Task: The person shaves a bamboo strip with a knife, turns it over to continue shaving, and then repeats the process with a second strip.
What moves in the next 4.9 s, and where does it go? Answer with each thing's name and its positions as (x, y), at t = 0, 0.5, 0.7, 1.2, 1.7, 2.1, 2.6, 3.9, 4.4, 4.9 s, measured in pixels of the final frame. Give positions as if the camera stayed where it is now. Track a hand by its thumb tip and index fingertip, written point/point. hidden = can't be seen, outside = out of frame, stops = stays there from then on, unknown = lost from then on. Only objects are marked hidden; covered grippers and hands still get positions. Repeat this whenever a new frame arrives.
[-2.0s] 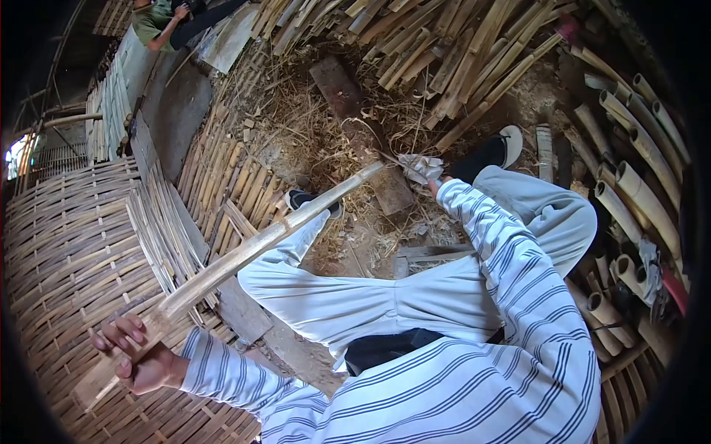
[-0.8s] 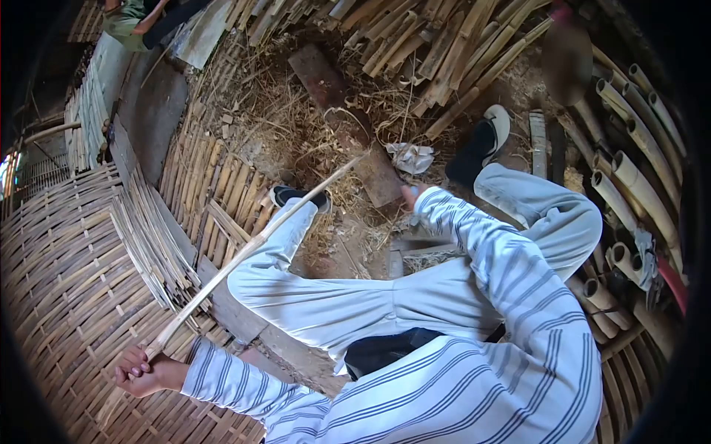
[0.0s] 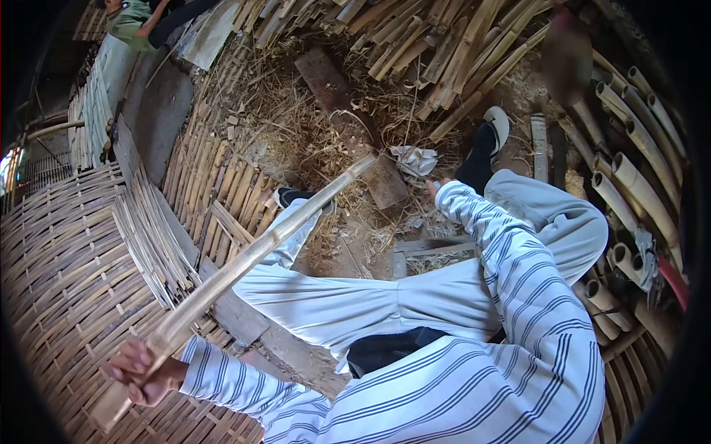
long flat bamboo strip: (238, 266) (228, 270) (232, 266) (225, 273) (191, 298) (208, 292) (159, 269) (61, 127) outside (335, 102)
long knife with pale blue handle: (404, 170) (398, 170) (396, 178) (404, 170) (427, 135) (410, 136) (378, 118) (341, 74) outside (382, 35)
left hand: (127, 377)/(131, 374) (117, 380)/(121, 379) (122, 380)/(123, 378) (126, 406)/(123, 401) outside (132, 430)/(116, 431) (75, 381)/(47, 368) unknown
right hand: (426, 184)/(442, 188) (417, 190)/(432, 193) (417, 192)/(435, 194) (434, 187)/(449, 188) (432, 148)/(445, 159) (417, 166)/(428, 188) (388, 159)/(404, 175) (349, 175)/(365, 141) (358, 118)/(381, 101) (316, 137)/(334, 121)

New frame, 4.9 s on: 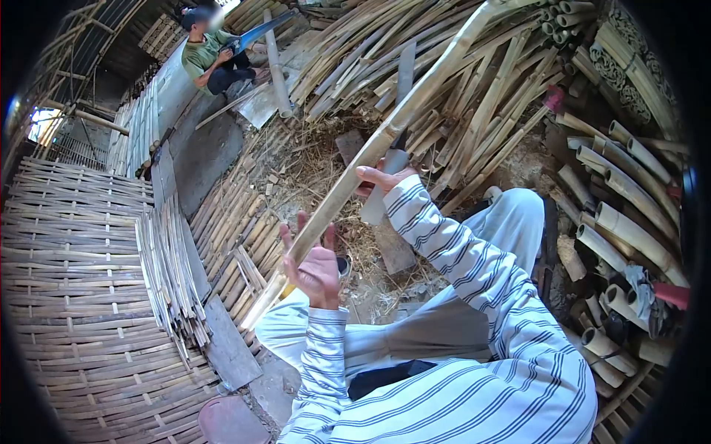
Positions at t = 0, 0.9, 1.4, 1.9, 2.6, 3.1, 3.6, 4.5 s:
long flat bamboo strip: (372, 152) (216, 190) (235, 173) (248, 157) (202, 142) (183, 170) (201, 164) (253, 175)
long knife with pale blue handle: (401, 117) (376, 211) (412, 202) (337, 183) (326, 160) (324, 169) (321, 174) (325, 179)
left hand: (282, 257)/(282, 225) (119, 182)/(132, 213) (173, 140)/(178, 171) (200, 117)/(209, 149) (221, 112)/(231, 137) (209, 135)/(214, 171) (219, 134)/(228, 167) (205, 155)/(212, 183)
right hand: (359, 169)/(369, 165) (365, 252)/(367, 256) (397, 230)/(400, 236) (365, 215)/(368, 239) (359, 207)/(367, 233) (347, 197)/(356, 216) (354, 205)/(359, 228) (346, 209)/(351, 230)

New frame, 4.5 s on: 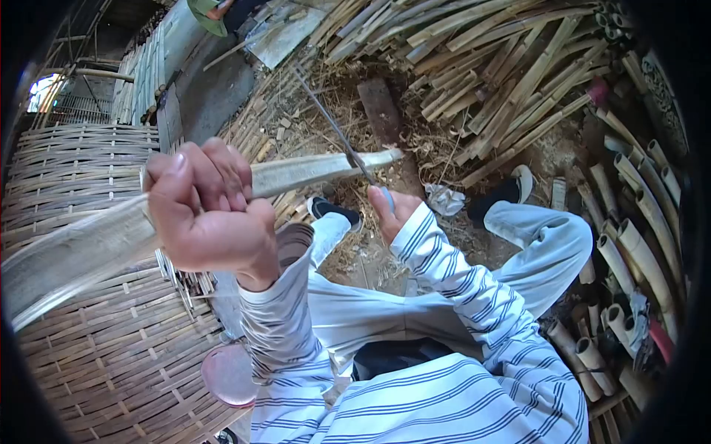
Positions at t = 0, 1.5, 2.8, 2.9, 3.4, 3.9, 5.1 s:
long flat bamboo strip: (253, 181) (259, 206) (288, 205) (292, 204) (284, 211) (288, 212) (300, 203)
long knife with pale blue handle: (350, 150) (335, 161) (349, 164) (309, 173) (350, 163) (366, 163) (315, 180)
left hand: (175, 158)/(192, 200) (169, 190)/(192, 228) (186, 191)/(208, 236) (190, 192)/(215, 238) (179, 196)/(208, 241) (192, 200)/(217, 245) (185, 202)/(213, 250)
right hand: (374, 193)/(376, 213) (358, 207)/(366, 224) (363, 207)/(372, 221) (355, 221)/(370, 235) (363, 219)/(371, 229) (377, 213)/(377, 226) (360, 237)/(365, 235)

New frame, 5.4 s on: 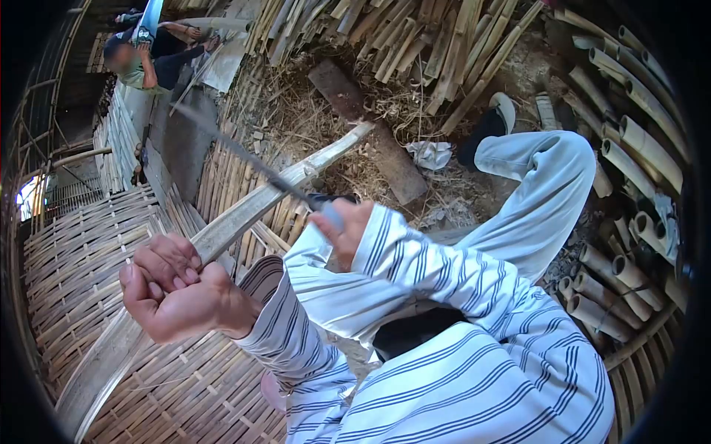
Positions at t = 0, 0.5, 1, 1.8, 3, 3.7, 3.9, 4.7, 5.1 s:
long flat bamboo strip: (213, 239) (216, 235) (229, 219) (245, 195) (243, 184) (248, 174) (244, 177) (216, 236) (170, 295)
long knife with pale blue handle: (276, 179) (339, 155) (377, 151) (309, 167) (350, 141) (371, 143) (368, 136) (402, 134) (421, 116)
left hand: (130, 272)/(160, 298) (129, 270)/(159, 295) (128, 268)/(153, 293) (126, 261)/(144, 285) (117, 244)/(133, 264) (112, 231)/(125, 252) (114, 231)/(127, 253) (135, 307)/(145, 311) (115, 387)/(122, 388)
right hand: (316, 218)/(332, 216) (349, 188)/(358, 198) (371, 178)/(382, 185) (353, 210)/(351, 198) (367, 176)/(373, 175) (379, 162)/(383, 164) (380, 159)/(386, 157) (413, 162)/(419, 150) (424, 151)/(433, 155)

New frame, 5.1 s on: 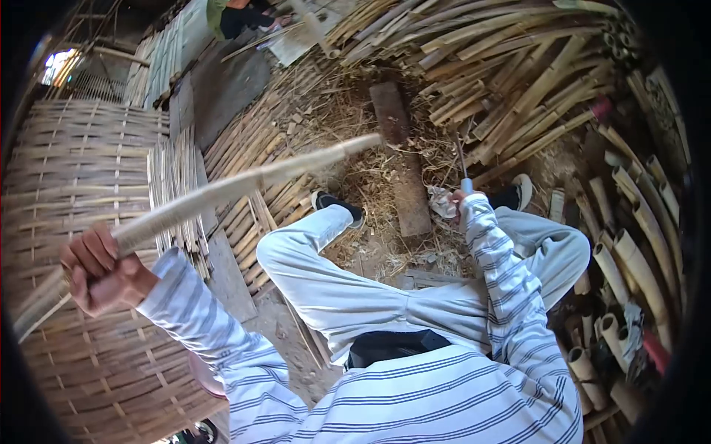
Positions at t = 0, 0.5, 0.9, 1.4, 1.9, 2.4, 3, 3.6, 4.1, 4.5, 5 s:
long flat bamboo strip: (194, 203) (109, 202) (184, 238) (230, 255) (252, 256) (283, 277) (287, 283) (287, 283) hidden hidden hidden
long knife with pale blue handle: (462, 164) (471, 160) (466, 173) (461, 188) (447, 188) (430, 175) (414, 184) (489, 85) (565, 128) (610, 135) (652, 87)
left hand: (76, 269)/(82, 276) (42, 216)/(50, 213) unknown

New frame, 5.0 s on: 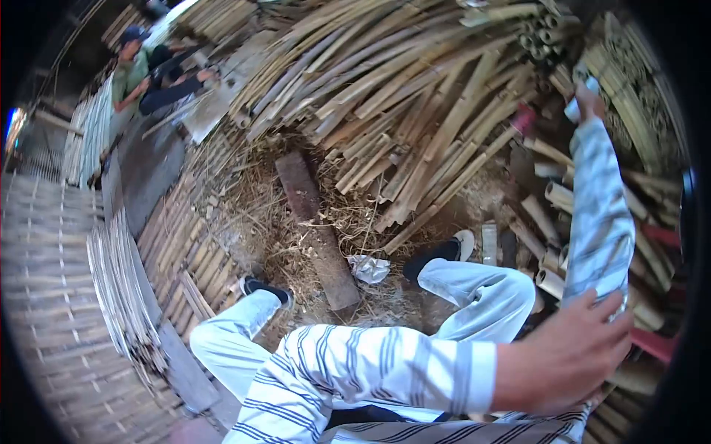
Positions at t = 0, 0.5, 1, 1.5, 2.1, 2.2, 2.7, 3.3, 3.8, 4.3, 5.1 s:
long knife with pale blue handle: (584, 89) (588, 108) (606, 168) (636, 144) (648, 125) (639, 116) (619, 139) (646, 129) (611, 120) (614, 128) (560, 173)
left hand: (592, 376)/(616, 328) (597, 372)/(602, 350) outside (523, 443)/outside (594, 434)/(609, 416) outside/(594, 443) (531, 441)/(538, 434) unknown
right hand: (572, 84)/(572, 95) (577, 137)/(584, 147) (599, 159)/(599, 164) (623, 156)/(624, 160) (626, 150)/(630, 158) (625, 147)/(630, 158) (624, 125)/(626, 132) (620, 149)/(621, 158) (597, 106)/(595, 109) (620, 114)/(620, 115) (539, 185)/(539, 193)

